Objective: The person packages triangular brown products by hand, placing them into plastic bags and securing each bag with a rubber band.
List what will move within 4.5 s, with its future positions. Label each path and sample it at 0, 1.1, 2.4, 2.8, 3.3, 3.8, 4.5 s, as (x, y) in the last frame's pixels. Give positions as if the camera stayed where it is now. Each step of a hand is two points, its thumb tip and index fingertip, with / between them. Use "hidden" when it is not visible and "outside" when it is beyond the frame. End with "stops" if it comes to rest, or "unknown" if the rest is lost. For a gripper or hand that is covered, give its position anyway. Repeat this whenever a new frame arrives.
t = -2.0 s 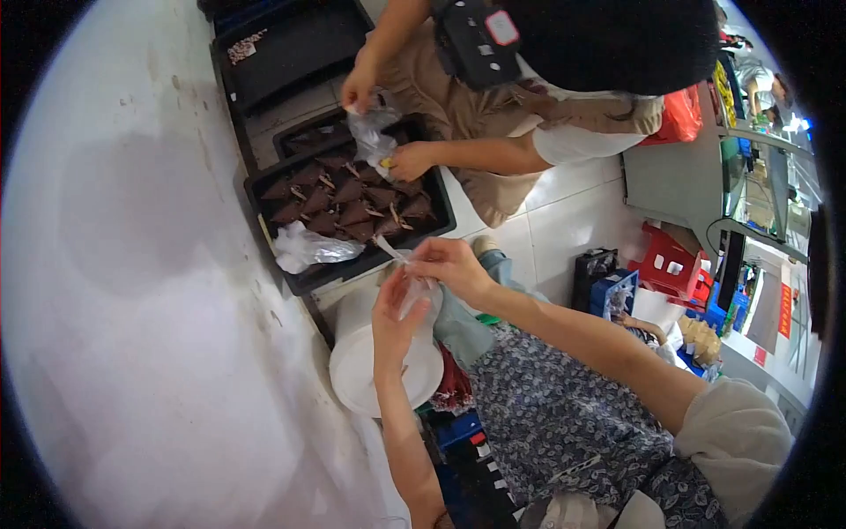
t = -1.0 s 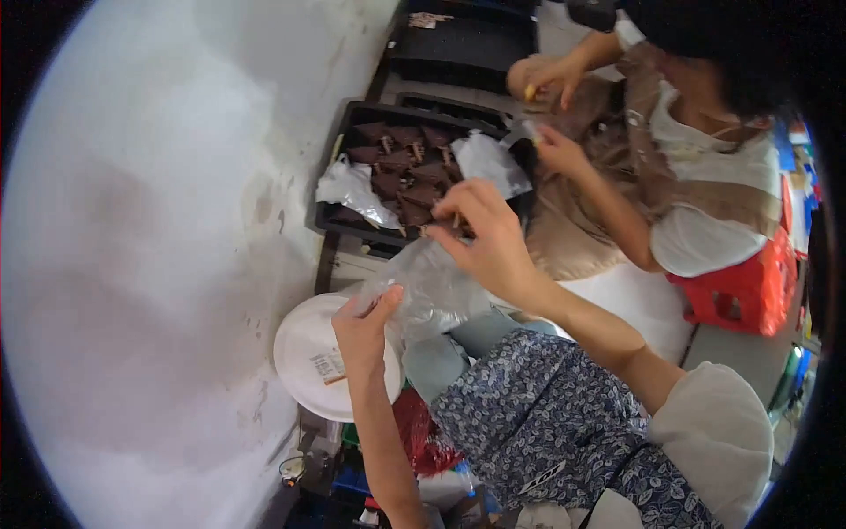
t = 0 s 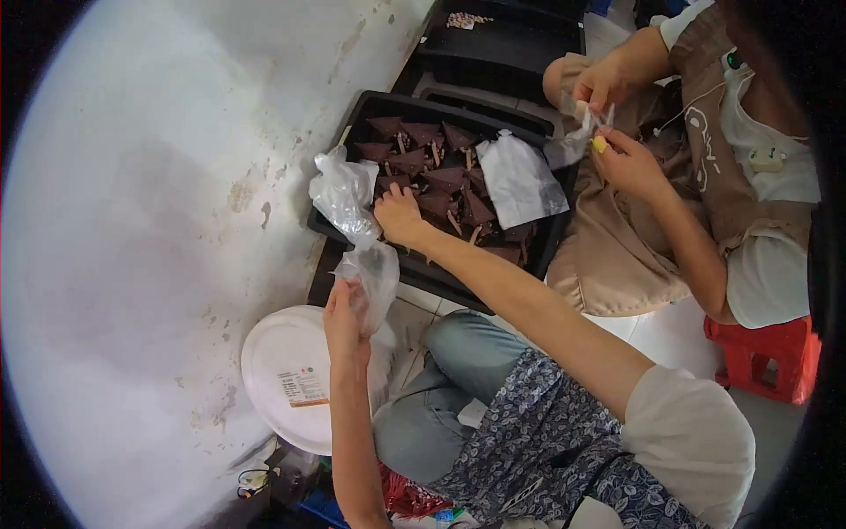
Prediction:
clear plastic bag: (370, 280) (354, 266) (376, 237) (372, 255) (369, 265) (386, 285) (385, 283)
brown triangular product: (393, 212) (356, 263) (376, 236) (373, 258) (374, 270) (392, 291) (395, 285)
left hand: (339, 281)/(356, 281) (323, 249)/(354, 246) (354, 235)/(352, 235) (318, 282)/(312, 288) (343, 247)/(344, 234) (368, 263)/(368, 256) (350, 271)/(351, 260)
right hand: (394, 228)/(387, 207) (370, 277)/(343, 238) (393, 225)/(391, 209) (433, 211)/(430, 199) (393, 251)/(387, 241) (380, 258)/(375, 251) (357, 247)/(357, 259)

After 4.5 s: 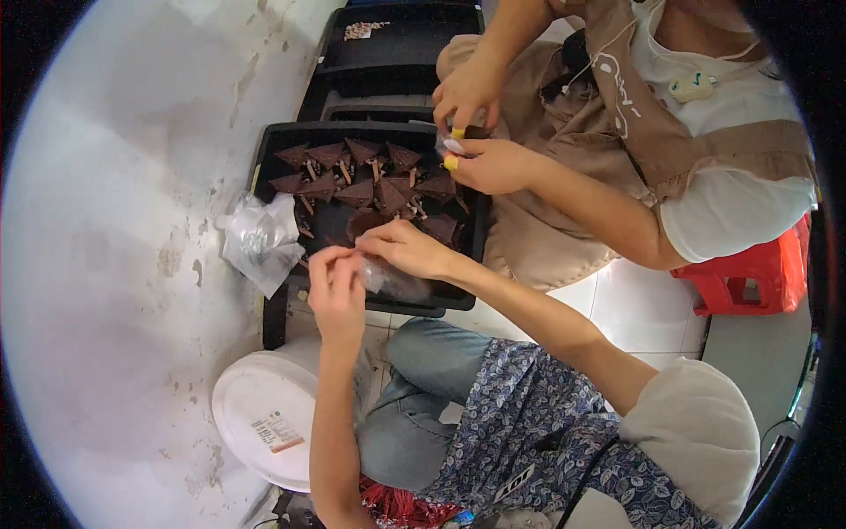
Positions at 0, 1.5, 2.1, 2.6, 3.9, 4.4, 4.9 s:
clear plastic bag: (390, 280) (450, 234) stops
clear plastic bag: hidden (378, 243) (412, 266) (384, 248) (325, 263) (365, 276) (356, 277)
brown triangular product: (399, 283) (487, 246) stops
stack of plastic bags: (260, 239) (363, 200) (317, 190) stops
left hand: (354, 269)/(355, 257) (379, 252)/(381, 252) (337, 222)/(360, 235) (370, 264)/(365, 265) (304, 279)/(300, 274) (364, 268)/(355, 263) (354, 270)/(345, 269)
right hand: (362, 245)/(361, 257) (372, 223)/(382, 233) (420, 273)/(440, 280) (395, 257)/(405, 226) (385, 229)/(385, 236) (374, 262)/(369, 251) (372, 259)/(374, 250)

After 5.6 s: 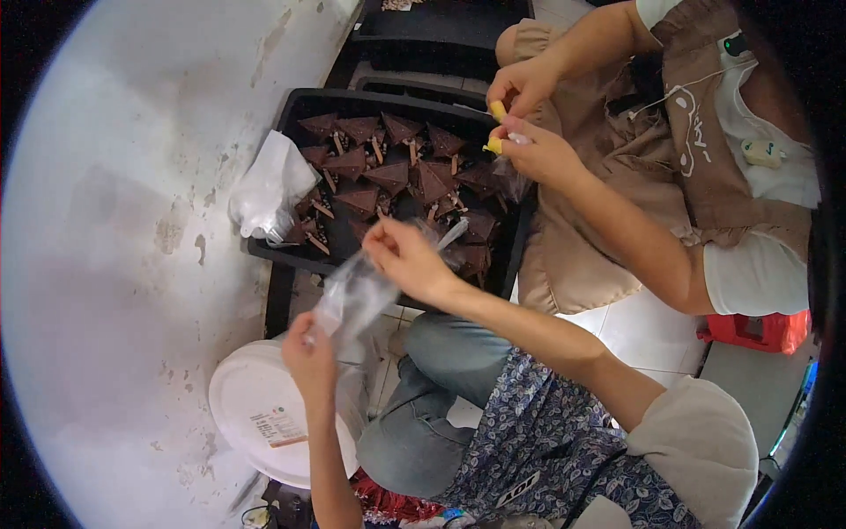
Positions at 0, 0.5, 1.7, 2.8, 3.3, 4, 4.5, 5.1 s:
clear plastic bag: (352, 294) (346, 247) (351, 251) (356, 239) (361, 250) (378, 301) (371, 301) (369, 290)
brown triangular product: (360, 201) hidden (357, 256) (348, 243) (357, 269) hidden hidden hidden
left hand: (321, 319)/(320, 315) (319, 256)/(345, 268) (321, 266)/(337, 264) (309, 242)/(316, 247) (349, 265)/(345, 278) (358, 258)/(374, 259) (339, 257)/(356, 268) (341, 255)/(355, 267)
right hand: (366, 248)/(367, 246) (379, 178)/(383, 157) (383, 210)/(388, 209) (406, 211)/(405, 201) (392, 179)/(393, 177) (366, 232)/(354, 216) (369, 259)/(369, 248) (362, 263)/(364, 249)

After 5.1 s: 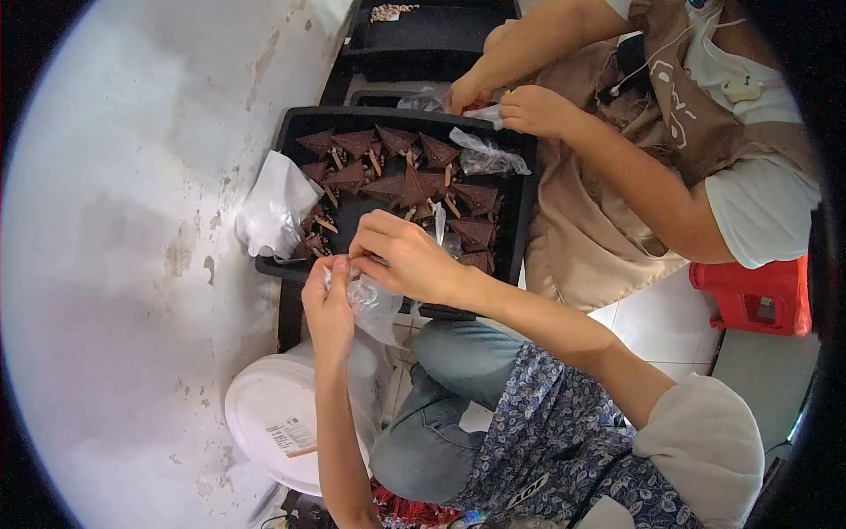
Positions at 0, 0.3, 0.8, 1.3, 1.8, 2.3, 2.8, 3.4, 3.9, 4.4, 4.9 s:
clear plastic bag: (366, 291) (366, 291) (370, 278) (366, 282) (369, 266) (357, 292) (367, 257) (644, 328) (738, 353) (419, 262) (377, 264)
clear plastic bag: hidden hidden hidden hidden (372, 323) (373, 338) (350, 318) hidden hidden hidden (381, 307)
brown triangular product: hidden hidden (366, 274) (372, 272) (377, 270) (370, 265) (363, 259) hidden hidden (422, 265) hidden
left hand: (338, 256)/(352, 268) (331, 264)/(344, 254) (327, 268)/(334, 250) (331, 251)/(342, 236) (347, 252)/(349, 232) (324, 257)/(336, 242) (312, 263)/(317, 256) (774, 348)/(785, 332) (772, 354)/(778, 339) (402, 249)/(394, 242) (335, 243)/(348, 249)
right hand: (359, 263)/(361, 250) (363, 229)/(367, 226) (358, 239)/(361, 242) (346, 254)/(351, 259) (356, 230)/(357, 237) (355, 259)/(346, 244) (395, 212)/(387, 209) (769, 355)/(771, 342) (781, 356)/(785, 345) (404, 228)/(400, 229) (394, 248)/(384, 239)

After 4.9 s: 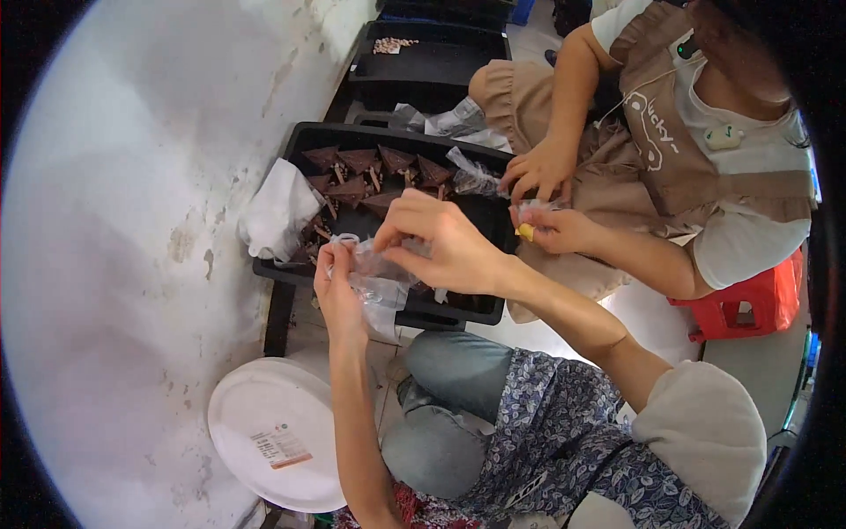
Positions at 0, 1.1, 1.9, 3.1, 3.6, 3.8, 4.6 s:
clear plastic bag: (377, 264) (386, 267) (358, 276) (389, 172) (355, 164) stops
clear plastic bag: (381, 307) (394, 320) hidden (349, 275) (355, 263) (372, 254) (324, 294)
brown triangular product: hidden hidden hidden (392, 183) (356, 170) stops
left hand: (335, 243)/(348, 249) (358, 246)/(378, 257) (340, 276)/(334, 252) (322, 269)/(304, 213) (328, 279)/(328, 246) (323, 284)/(322, 244) (322, 259)/(323, 254)
right hand: (394, 248)/(384, 239) (389, 231)/(371, 218) (364, 265)/(362, 255) (371, 235)/(381, 213) (386, 252)/(377, 203) (404, 237)/(396, 181) (344, 286)/(346, 271)

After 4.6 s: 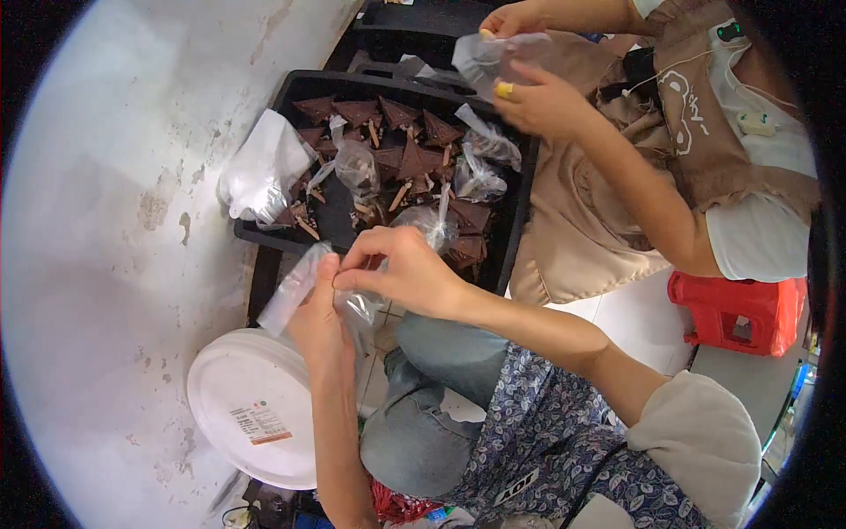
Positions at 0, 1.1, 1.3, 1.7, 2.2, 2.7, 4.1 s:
clear plastic bag: (324, 294) (318, 279) (341, 274) (326, 253) (345, 227) (346, 237) (365, 279)
brown triangular product: (381, 206) (363, 203) (350, 229) (329, 266) (340, 241) (351, 245) (370, 287)
left hand: (322, 259)/(323, 254) (277, 290)/(298, 260) (301, 266)/(325, 241) (295, 263)/(322, 244) (290, 244)/(293, 232) (311, 247)/(314, 239) (347, 250)/(365, 247)
right hand: (344, 285)/(346, 270) (366, 201)/(362, 187) (352, 238)/(343, 196) (388, 236)/(405, 200) (401, 191)/(403, 185) (382, 215)/(383, 205) (369, 252)/(366, 242)

